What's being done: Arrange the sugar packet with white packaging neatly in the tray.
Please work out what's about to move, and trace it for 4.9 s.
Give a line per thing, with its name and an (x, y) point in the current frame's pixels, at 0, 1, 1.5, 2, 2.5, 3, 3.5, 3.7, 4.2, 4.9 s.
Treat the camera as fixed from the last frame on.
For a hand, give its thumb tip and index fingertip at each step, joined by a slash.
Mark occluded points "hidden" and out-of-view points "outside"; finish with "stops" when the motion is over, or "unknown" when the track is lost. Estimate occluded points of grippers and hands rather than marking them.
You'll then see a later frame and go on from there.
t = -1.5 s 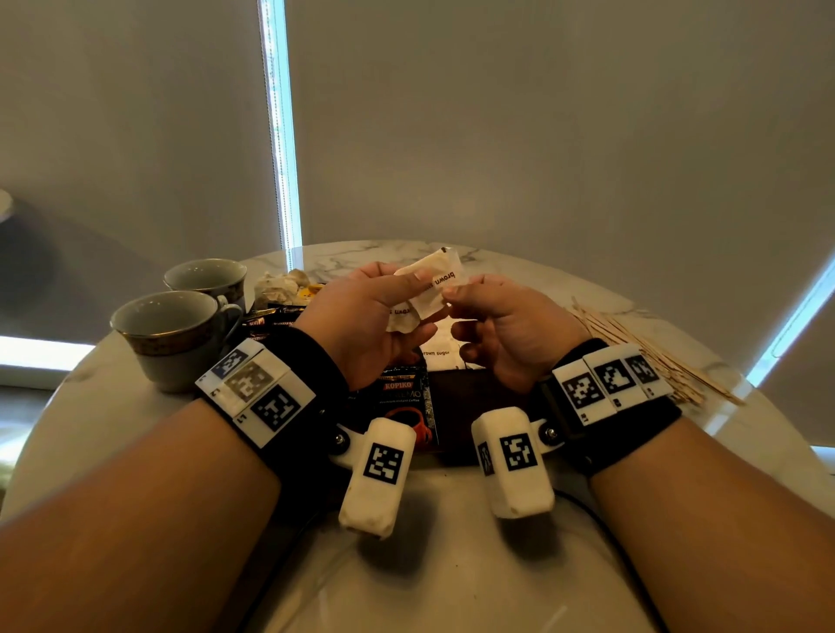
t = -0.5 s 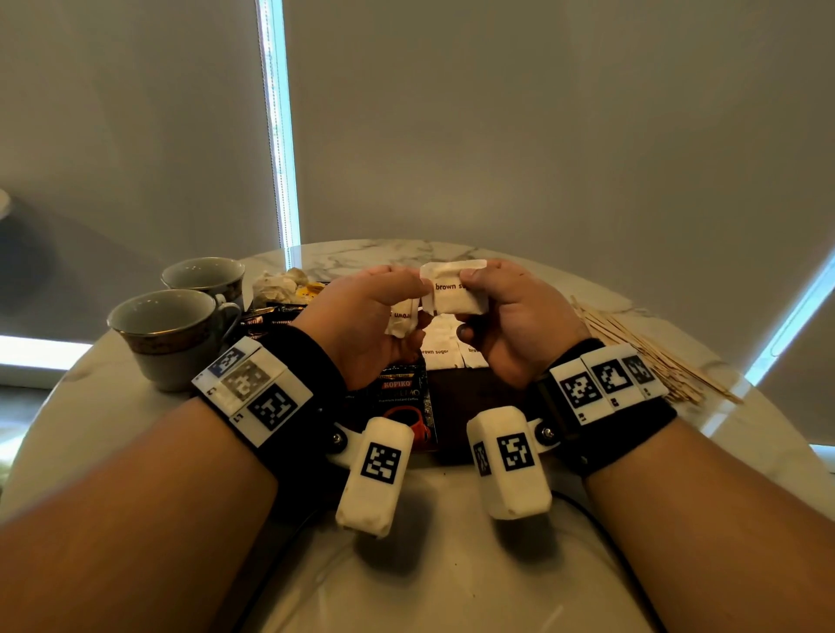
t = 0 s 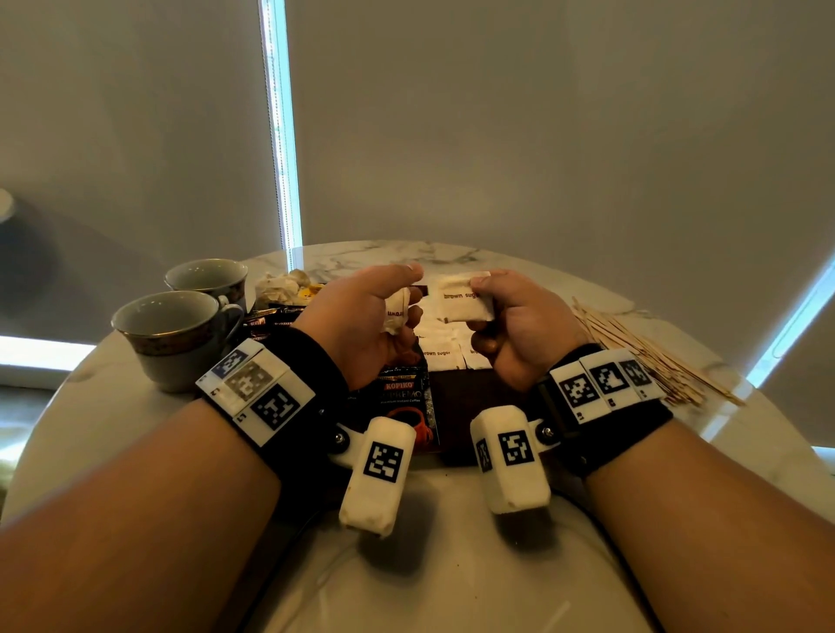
white sugar packet: (462, 299) (448, 355) (447, 362) (448, 369) stops
white sugar packet: (397, 309) (391, 305) (390, 306) (390, 308) (399, 305) (428, 274) (446, 278) (452, 281) (442, 301) (461, 299)
left hand: (423, 273)/(421, 280) (417, 273)/(415, 280) (415, 272)/(415, 278) (398, 286)/(417, 276) (392, 304)/(423, 276) (430, 285)/(423, 267) (441, 288)/(429, 287) (436, 289)/(432, 294) (426, 282)/(423, 280) (433, 278)/(434, 283)
right hand: (471, 283)/(471, 285) (468, 349)/(459, 339) (464, 352)/(460, 346) (462, 329)/(459, 344) (464, 313)/(460, 330) (440, 300)/(444, 298) (465, 276)/(464, 272) (473, 273)/(465, 271) (456, 283)/(451, 287) (468, 287)/(464, 285)

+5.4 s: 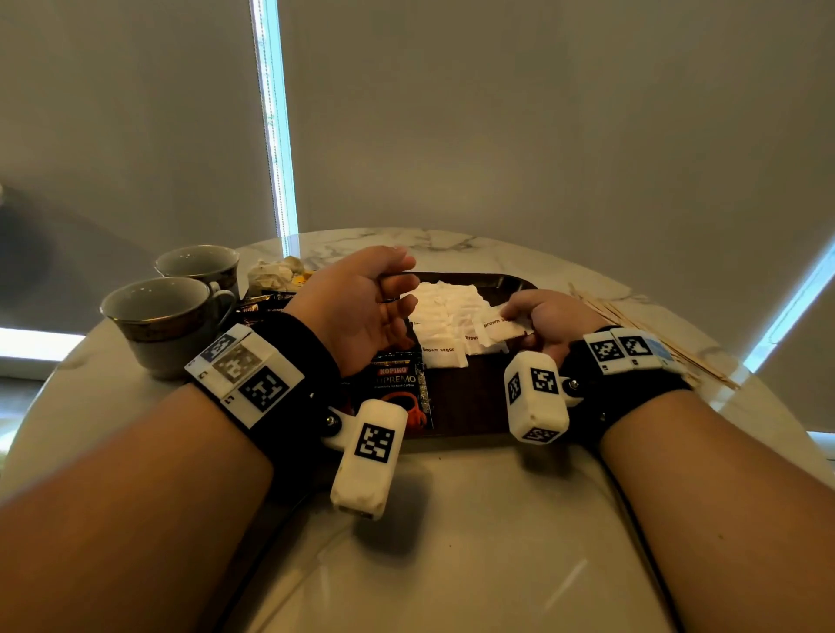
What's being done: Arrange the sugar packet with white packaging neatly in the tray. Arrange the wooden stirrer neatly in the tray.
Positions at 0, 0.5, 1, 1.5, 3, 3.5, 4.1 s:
white sugar packet: (497, 326) (487, 341) (484, 347) stops
left hand: (406, 251)/(417, 264) (403, 252)/(417, 264) (402, 254)/(416, 266) (402, 251)/(416, 264) (395, 242)/(410, 256) (394, 241)/(410, 256) (391, 235)/(407, 249)
right hand: (502, 315)/(505, 315) (492, 332)/(484, 330) (499, 328)/(484, 327) (502, 314)/(508, 320) (515, 219)/(495, 282) (473, 207)/(479, 278) (513, 248)/(519, 269)

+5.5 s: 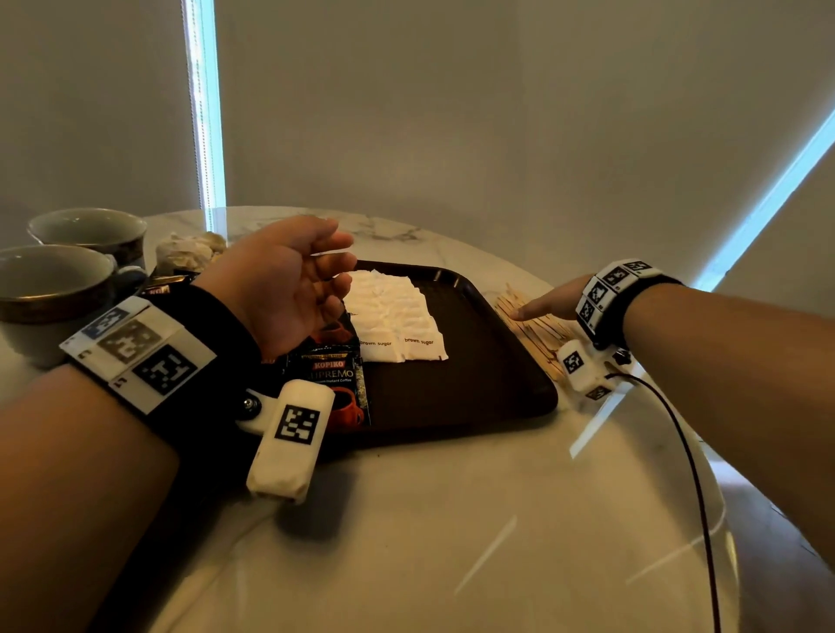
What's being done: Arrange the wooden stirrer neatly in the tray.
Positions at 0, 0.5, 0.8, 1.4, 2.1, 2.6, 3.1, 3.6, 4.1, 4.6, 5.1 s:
bundle of wooden stirrers: (555, 326) (546, 329) (547, 328) (553, 310) (570, 283) (401, 277) (332, 271) (284, 238) (283, 216) (291, 209) (315, 214)
left hand: (337, 223)/(354, 241) (339, 225)/(356, 242) (339, 225)/(356, 242) (339, 224)/(358, 242) (343, 223)/(362, 242) (392, 213)/(402, 263) (347, 222)/(379, 249) (307, 176)/(307, 202) (332, 189)/(317, 206) (352, 205)/(336, 220) (378, 235)/(365, 246)
right hand: (508, 320)/(556, 307) (507, 341)/(551, 321) (511, 339)/(553, 326) (536, 318)/(566, 318) (543, 289)/(569, 300) (397, 280)/(382, 279) (337, 282)/(315, 281) (395, 232)/(353, 285) (410, 213)/(305, 294) (459, 210)/(340, 267) (486, 201)/(354, 251)

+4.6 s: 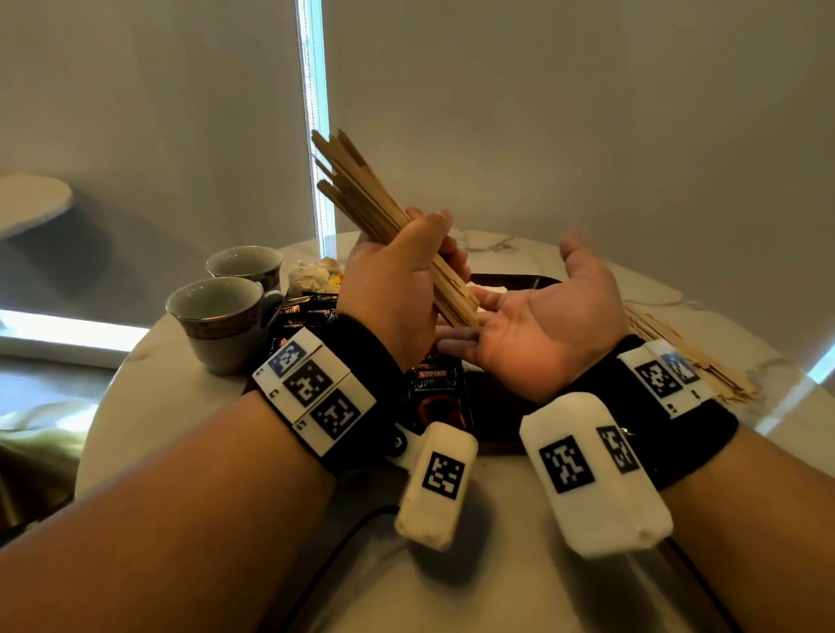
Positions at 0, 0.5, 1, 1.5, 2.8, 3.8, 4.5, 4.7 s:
bundle of wooden stirrers: (398, 232) (418, 234) (491, 294) (514, 333) (441, 218) (503, 311) (496, 309) (499, 302)
left hand: (449, 223)/(436, 238) (475, 248)/(463, 259) (521, 341)/(505, 333) (539, 389)/(521, 374) (496, 236)/(479, 252) (505, 341)/(508, 331) (521, 338)/(520, 317) (522, 328)/(517, 320)
right hand: (556, 216)/(439, 281) (586, 203)/(451, 265) (689, 113)/(595, 145) (642, 111)/(498, 189) (579, 196)/(449, 263) (622, 113)/(546, 134) (535, 199)/(479, 192) (603, 146)/(495, 192)

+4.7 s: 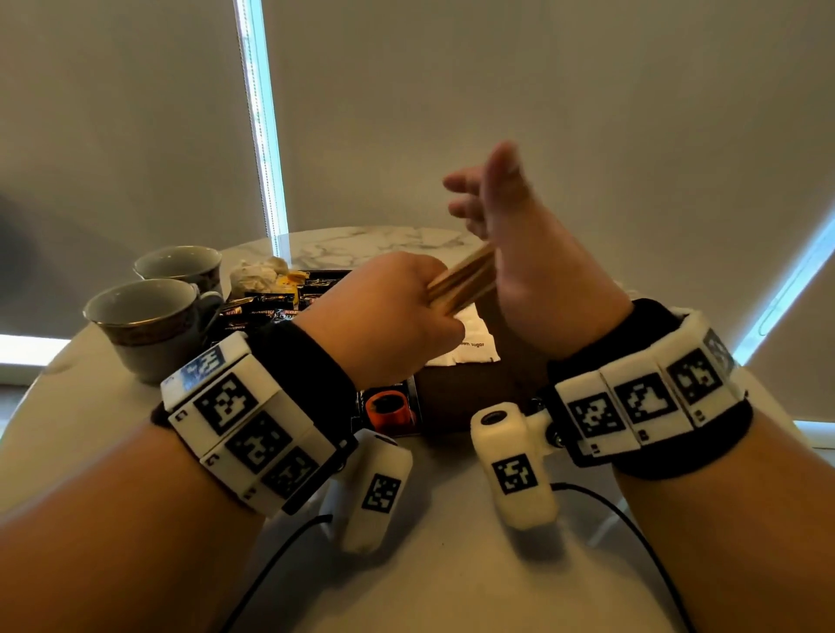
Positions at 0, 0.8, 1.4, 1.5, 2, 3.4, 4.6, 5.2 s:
bundle of wooden stirrers: (441, 295) (378, 214) (441, 286) (444, 284) (450, 296) (375, 223) (397, 303) (404, 312)
left hand: (464, 320)/(458, 312) (436, 224)/(419, 244) (449, 319)/(448, 307) (454, 317)/(450, 299) (467, 328)/(459, 317) (427, 208)/(410, 225) (325, 142)/(352, 195) (364, 171)/(386, 222)
right hand: (512, 133)/(430, 185) (512, 179)/(385, 253) (453, 186)/(469, 194) (435, 225)/(451, 244) (525, 106)/(476, 153) (480, 183)/(382, 265) (360, 340)/(373, 325) (360, 320)/(358, 323)

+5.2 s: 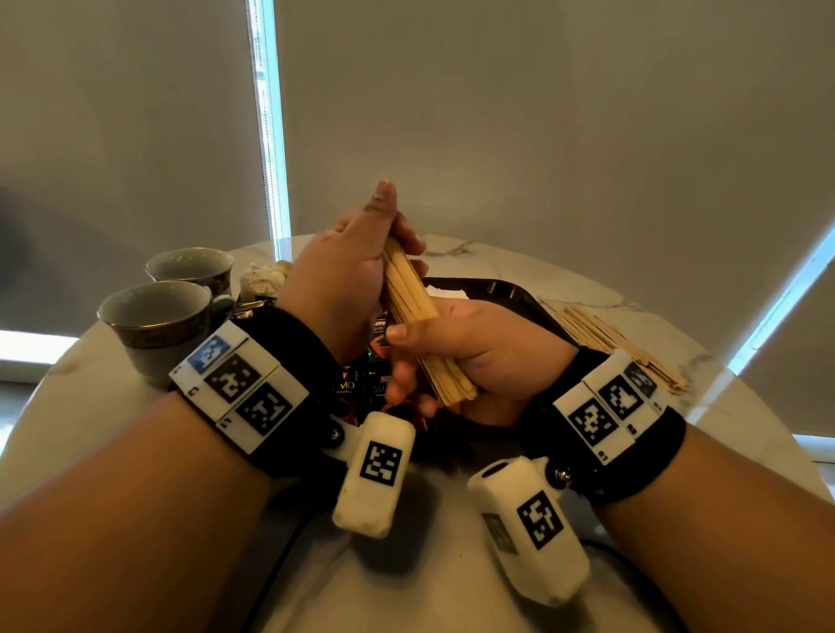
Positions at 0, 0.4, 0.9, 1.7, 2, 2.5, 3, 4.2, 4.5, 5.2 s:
bundle of wooden stirrers: (421, 321) (500, 271) (510, 311) (510, 319) stops
bundle of wooden stirrers: (613, 339) (613, 339) (613, 339) (613, 339) (591, 348) (587, 344) (593, 336) (616, 325) (616, 338) (600, 291)
left hand: (390, 181)/(410, 232) (367, 171)/(398, 221) (367, 205)/(402, 236) (368, 204)/(408, 236) (365, 204)/(406, 237) (364, 204)/(408, 239) (360, 203)/(409, 240) (363, 210)/(409, 246) (362, 211)/(409, 247) (372, 217)/(410, 254)
right hand: (384, 329)/(381, 331) (479, 293)/(469, 277) (497, 331)/(524, 330) (565, 334)/(612, 324) (586, 355)/(618, 339) (593, 359)/(620, 354) (611, 357)/(629, 357) (630, 346)/(628, 344) (614, 362)/(626, 355) (603, 311)/(599, 314)

